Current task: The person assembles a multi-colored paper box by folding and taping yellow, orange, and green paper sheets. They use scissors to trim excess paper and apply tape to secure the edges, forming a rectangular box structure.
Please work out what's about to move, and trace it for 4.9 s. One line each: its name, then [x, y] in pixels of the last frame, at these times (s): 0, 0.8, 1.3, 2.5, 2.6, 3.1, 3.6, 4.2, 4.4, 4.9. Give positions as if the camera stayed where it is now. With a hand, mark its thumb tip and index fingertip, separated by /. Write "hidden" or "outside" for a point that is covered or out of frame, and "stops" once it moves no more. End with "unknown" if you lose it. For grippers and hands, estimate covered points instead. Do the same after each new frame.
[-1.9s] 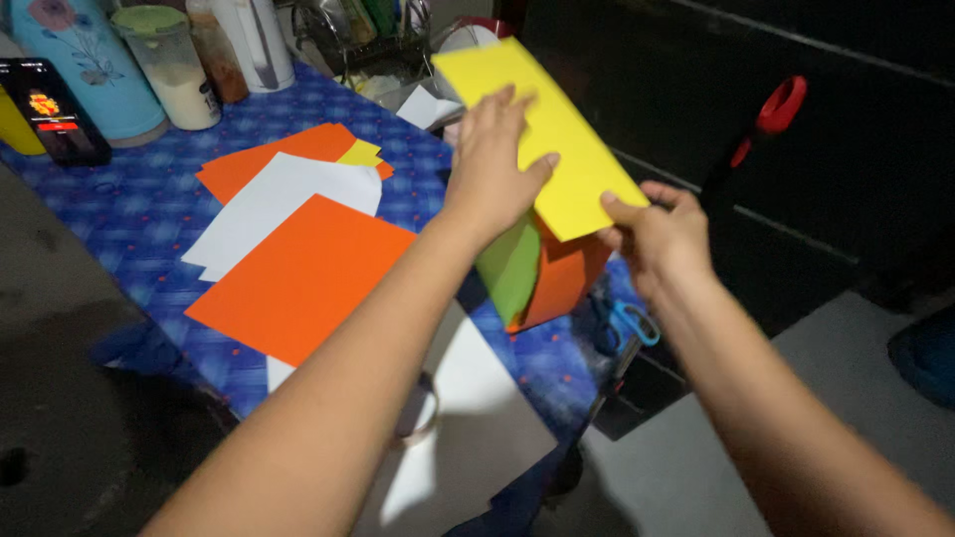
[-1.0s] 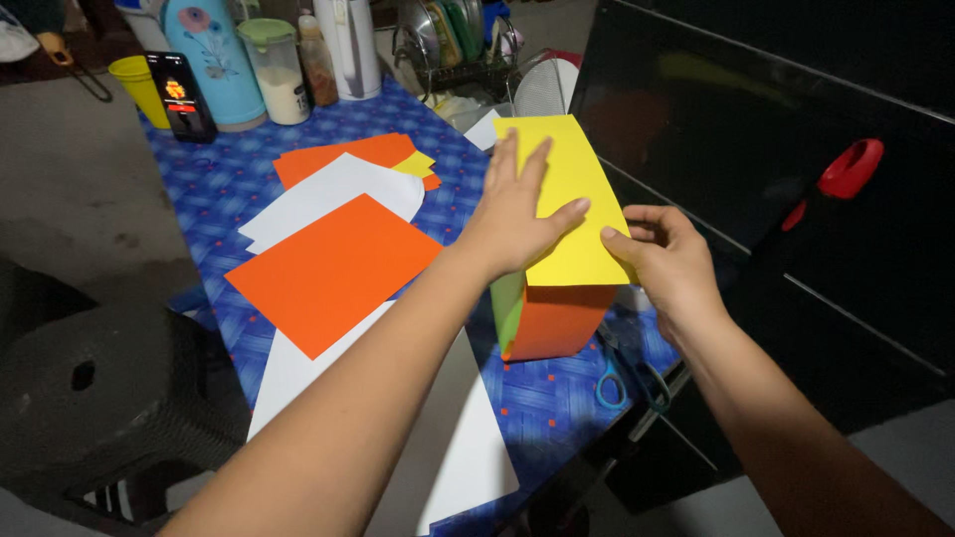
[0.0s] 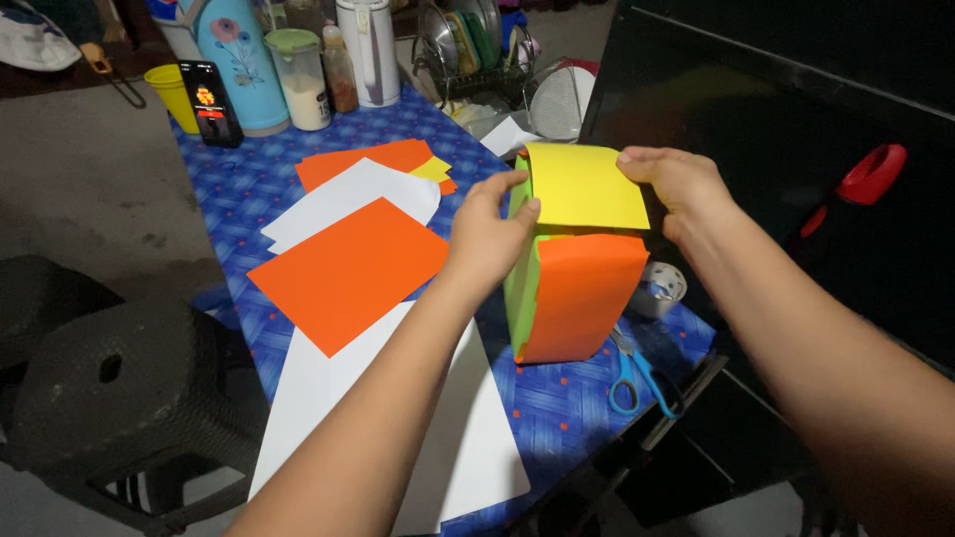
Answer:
yellow paper sheet: [582, 182] [563, 170] [559, 169] [566, 179] [566, 177] [565, 175] [566, 178] [564, 177] [557, 164] [564, 163]
left hand: [533, 203]/[520, 174] [577, 220]/[568, 182] [573, 223]/[550, 180] [590, 198]/[555, 152] [591, 197]/[556, 150] [607, 224]/[558, 156] [613, 206]/[557, 154] [608, 220]/[552, 160] [606, 215]/[554, 160] [549, 185]/[544, 172]
right hand: [621, 158]/[619, 152] [599, 192]/[613, 173] [561, 182]/[560, 158] [600, 171]/[597, 154] [601, 171]/[586, 163] [603, 173]/[588, 166] [601, 177]/[587, 168] [577, 144]/[571, 151] [579, 144]/[573, 151] [582, 163]/[578, 152]

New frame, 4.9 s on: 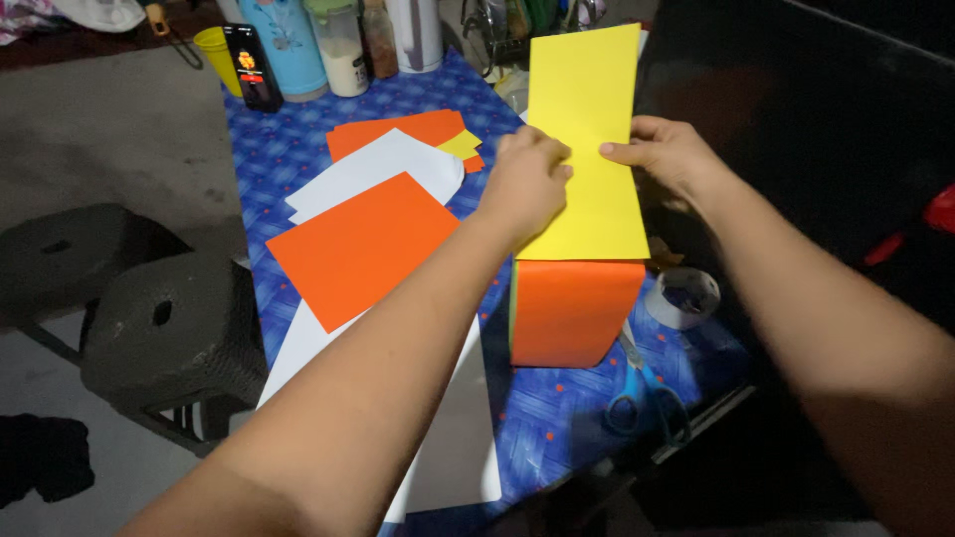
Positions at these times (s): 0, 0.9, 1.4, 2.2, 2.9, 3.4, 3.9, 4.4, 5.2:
yellow paper sheet: [583, 149] [575, 162] [583, 165] [580, 163] [583, 133] [556, 128] [571, 163] [579, 176] [586, 187]
left hand: [562, 175]/[560, 159] [540, 164]/[508, 122] [557, 172]/[539, 130] [569, 223]/[536, 154] [557, 154]/[519, 120] [501, 118]/[507, 112] [543, 120]/[540, 135] [550, 153]/[513, 130] [549, 185]/[547, 137]
right hand: [604, 151]/[604, 136] [609, 139]/[604, 133] [603, 136]/[601, 141] [598, 126]/[610, 135] [610, 124]/[611, 118] [605, 126]/[593, 109] [620, 121]/[600, 102] [619, 175]/[623, 151] [615, 186]/[622, 162]

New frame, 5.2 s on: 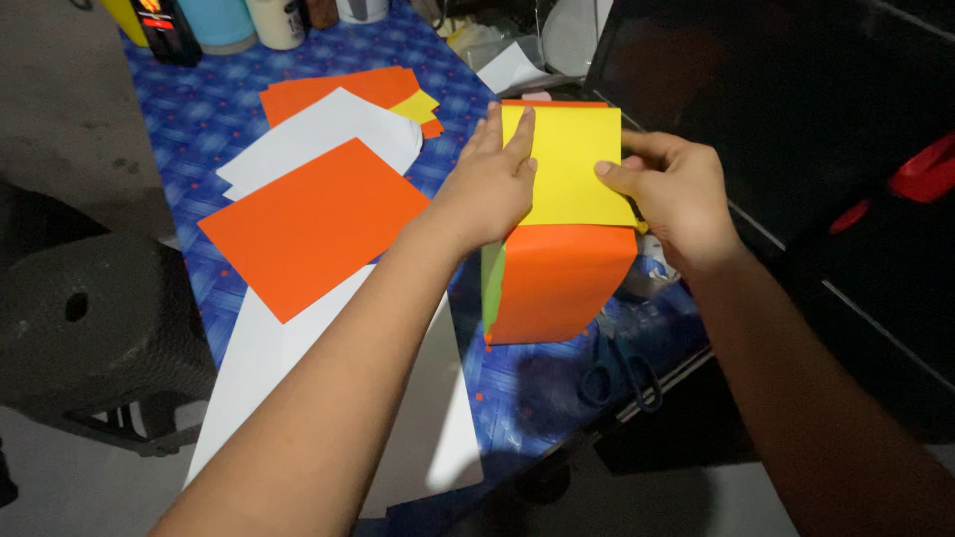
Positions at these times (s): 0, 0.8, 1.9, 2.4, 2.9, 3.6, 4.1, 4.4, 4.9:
yellow paper sheet: [567, 166] [562, 163] [565, 170] [562, 174] [568, 166] [575, 155] [448, 138] [354, 269] [395, 374]
left hand: [528, 162]/[525, 109] [535, 165]/[517, 99] [552, 164]/[541, 98] [553, 164]/[540, 110] [567, 158]/[552, 113] [522, 132]/[510, 107] [333, 3]/[340, 94] [321, 157]/[316, 183] [398, 362]/[403, 299]
right hand: [601, 167]/[606, 140] [602, 169]/[611, 140] [598, 157]/[593, 109] [582, 153]/[585, 113] [583, 156]/[583, 118] [620, 128]/[623, 102] [504, 92]/[491, 40] [449, 227]/[461, 175] [556, 329]/[550, 321]

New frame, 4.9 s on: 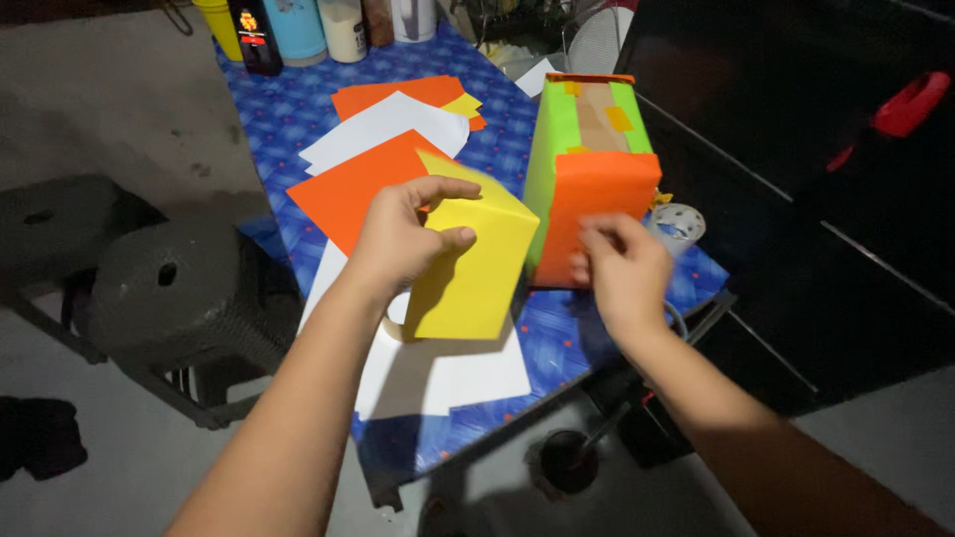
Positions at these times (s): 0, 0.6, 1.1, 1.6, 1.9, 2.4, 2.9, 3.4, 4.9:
yellow paper sheet: [472, 251] [541, 267] [515, 214] [472, 221] [445, 204] [437, 204] [433, 224] [396, 282] [614, 115]
small yellow paper offcut: hidden hidden hidden hidden hidden hidden hidden [425, 153] [461, 202]
blue-handled scissors: [671, 321] [647, 288] [683, 302] [598, 258] [561, 241] [520, 233] [507, 253] [507, 290] [535, 282]
left hand: [475, 239]/[479, 194] [541, 271]/[539, 220] [496, 226]/[505, 170] [455, 225]/[471, 167] [426, 210]/[439, 152] [415, 212]/[433, 157] [415, 237]/[432, 181] [395, 226]/[402, 175] [622, 114]/[600, 74]
right hand: [590, 238]/[585, 233] [636, 307]/[654, 318] [695, 318]/[719, 364] [611, 280]/[644, 304] [585, 271]/[619, 285] [535, 257]/[566, 280] [520, 285]/[554, 294] [521, 304]/[536, 299] [651, 129]/[661, 125]

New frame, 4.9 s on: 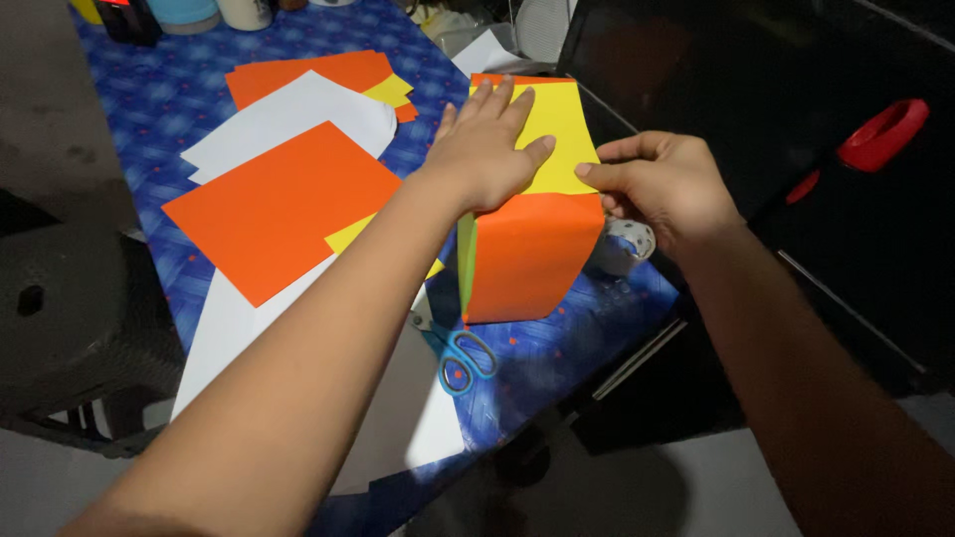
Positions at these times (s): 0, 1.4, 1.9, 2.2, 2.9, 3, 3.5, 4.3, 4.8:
yellow paper sheet: [543, 140] [545, 129] [538, 139] [542, 135] [540, 145] [540, 149] [530, 137] [508, 134] [530, 142]
roll of yellow-brown packing tape: [314, 349] [314, 349] [314, 349] [314, 349] [314, 349] [314, 349] [314, 349] [314, 349] [334, 341]
left hand: [553, 140]/[527, 82] [521, 97]/[508, 54] [522, 114]/[504, 73] [534, 108]/[508, 67] [541, 119]/[509, 70] [540, 121]/[510, 71] [533, 126]/[507, 83] [350, 133]/[336, 106] [308, 357]/[261, 338]
right hand: [587, 165]/[601, 155] [586, 99]/[596, 92] [582, 104]/[592, 99] [585, 102]/[591, 97] [582, 115]/[586, 105] [583, 123]/[578, 98] [541, 122]/[559, 84] [549, 97]/[545, 91] [400, 383]/[371, 362]

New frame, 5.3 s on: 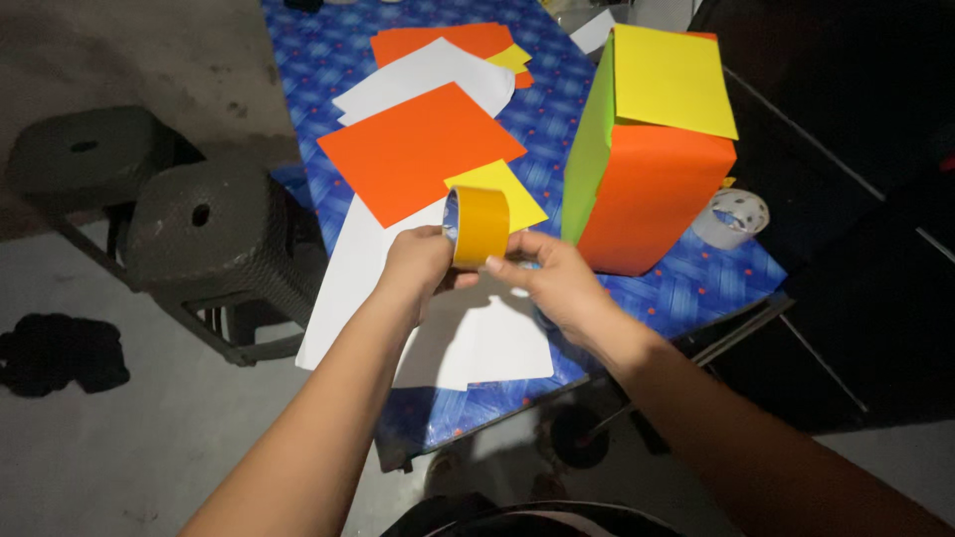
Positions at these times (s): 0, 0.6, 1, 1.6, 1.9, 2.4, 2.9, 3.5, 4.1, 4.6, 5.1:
blue-handled scissors: [543, 290] [543, 290] [543, 290] [543, 290] [543, 290] [543, 290] [543, 290] [543, 290] [538, 281] [586, 313] [566, 288]
roll of yellow-brown packing tape: [477, 227] [504, 204] [530, 198] [541, 199] [534, 209] [520, 222] [509, 259] [498, 321] [495, 323] [496, 326] [498, 340]
left hand: [453, 240]/[464, 239] [513, 238]/[498, 174] [535, 226]/[520, 164] [544, 212]/[531, 188] [538, 219]/[534, 169] [497, 187]/[498, 182] [477, 205]/[479, 215] [492, 267]/[488, 212] [490, 309]/[505, 221] [486, 312]/[505, 210] [488, 326]/[523, 212]
right hand: [491, 267]/[487, 255] [523, 242]/[516, 231] [547, 244]/[548, 225] [560, 240]/[558, 222] [560, 244]/[558, 225] [538, 255]/[537, 234] [521, 259]/[522, 256] [497, 283]/[499, 302] [532, 309]/[558, 300] [598, 337]/[622, 336] [578, 340]/[605, 314]

